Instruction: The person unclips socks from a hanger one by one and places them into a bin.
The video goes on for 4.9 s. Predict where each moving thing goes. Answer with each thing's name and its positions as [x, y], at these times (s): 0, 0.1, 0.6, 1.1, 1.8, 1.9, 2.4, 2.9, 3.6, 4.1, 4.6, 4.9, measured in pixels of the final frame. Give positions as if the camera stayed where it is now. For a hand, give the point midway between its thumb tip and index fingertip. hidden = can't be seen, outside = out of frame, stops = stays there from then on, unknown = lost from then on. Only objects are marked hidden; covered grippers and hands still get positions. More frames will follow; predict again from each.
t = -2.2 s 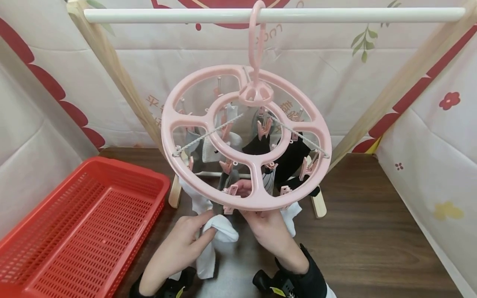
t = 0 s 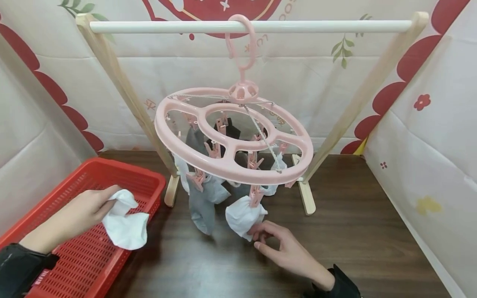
white sock: [124, 223] [119, 221] [109, 211] stops
white sock: [244, 218] [244, 218] [244, 218] [244, 218] [244, 218] [244, 218] [219, 224] [215, 225] [217, 230] [213, 238] stops
left hand: [129, 200] [124, 198] [119, 198] [157, 200] [201, 217] [204, 219] [218, 222] [229, 220] [224, 217] [228, 216] [229, 222] [223, 226]
right hand: [260, 241] [261, 241] [267, 238] [266, 224] [239, 202] [235, 197] [220, 188] [218, 192] [224, 197] [233, 196] [240, 194] [246, 197]

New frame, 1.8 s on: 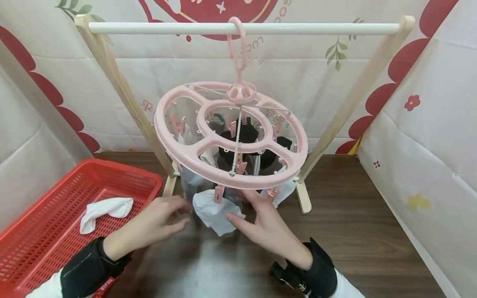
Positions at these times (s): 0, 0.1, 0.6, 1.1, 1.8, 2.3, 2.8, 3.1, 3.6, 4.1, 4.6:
white sock: [217, 213] [217, 213] [213, 217] [210, 217] [214, 223] [208, 231] [208, 232] [206, 232] [200, 232] [189, 229] [163, 219]
left hand: [197, 216] [201, 218] [214, 221] [225, 218] [221, 216] [225, 215] [225, 221] [219, 225] [215, 226] [205, 221] [185, 209]
right hand: [235, 200] [231, 196] [216, 187] [214, 190] [220, 195] [229, 194] [235, 192] [242, 195] [256, 191] [270, 188] [276, 191]

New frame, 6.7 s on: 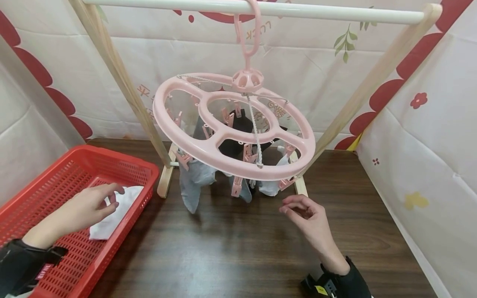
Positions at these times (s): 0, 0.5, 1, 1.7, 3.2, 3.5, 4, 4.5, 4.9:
pink round clip hanger: [234, 123] [234, 123] [234, 123] [234, 123] [241, 123] [241, 124] [245, 122] stops
gray sock: [191, 190] [191, 190] [191, 190] [191, 190] [215, 212] [216, 212] [219, 214] [210, 235] [214, 228]
left hand: [130, 201] [143, 206] [161, 197] [193, 189] [224, 219] [219, 222] [217, 226] [215, 221] [212, 218]
right hand: [292, 205] [283, 215] [272, 226] [245, 224] [213, 164] [211, 168] [227, 173] [241, 171] [248, 168]

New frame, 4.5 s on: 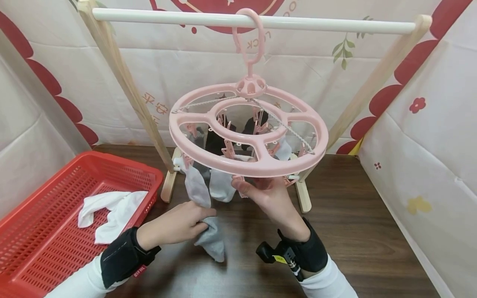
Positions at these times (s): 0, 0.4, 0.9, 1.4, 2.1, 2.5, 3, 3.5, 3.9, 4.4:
gray sock: [212, 238] [216, 231] [206, 220] [194, 212] [153, 196] [133, 187] [119, 186] [126, 208] stops
left hand: [217, 224] [214, 221] [204, 211] [190, 204] [151, 189] [126, 183] [110, 183] [117, 192] [128, 196] [147, 199]
right hand: [242, 174] [248, 172] [250, 177] [243, 184] [244, 212] [250, 216] [265, 215] [269, 214] [271, 214] [279, 201]

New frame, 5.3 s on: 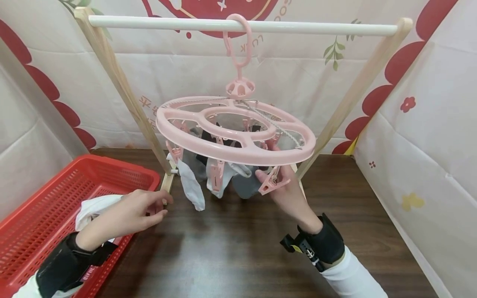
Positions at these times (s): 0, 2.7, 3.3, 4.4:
gray sock: [247, 184] [242, 203] [245, 200] [234, 207]
left hand: [177, 209] [245, 193] [241, 197] [232, 204]

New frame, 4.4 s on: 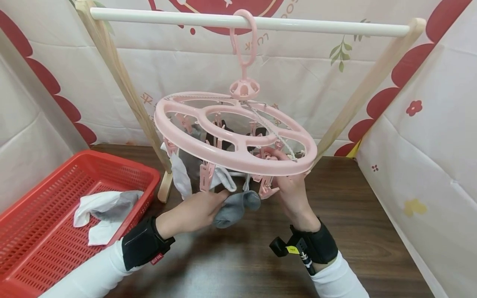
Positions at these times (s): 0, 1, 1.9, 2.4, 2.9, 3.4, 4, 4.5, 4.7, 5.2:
gray sock: [236, 208] [206, 209] [154, 180] [116, 172] [111, 200] stops
left hand: [233, 204] [202, 206] [149, 181] [110, 172] [96, 189] [117, 197] [143, 198] [169, 211] [180, 217] [206, 223]
right hand: [274, 154] [263, 183] [263, 195] [259, 203] [256, 206] [252, 198] [243, 174] [233, 163] [231, 157] [219, 152]

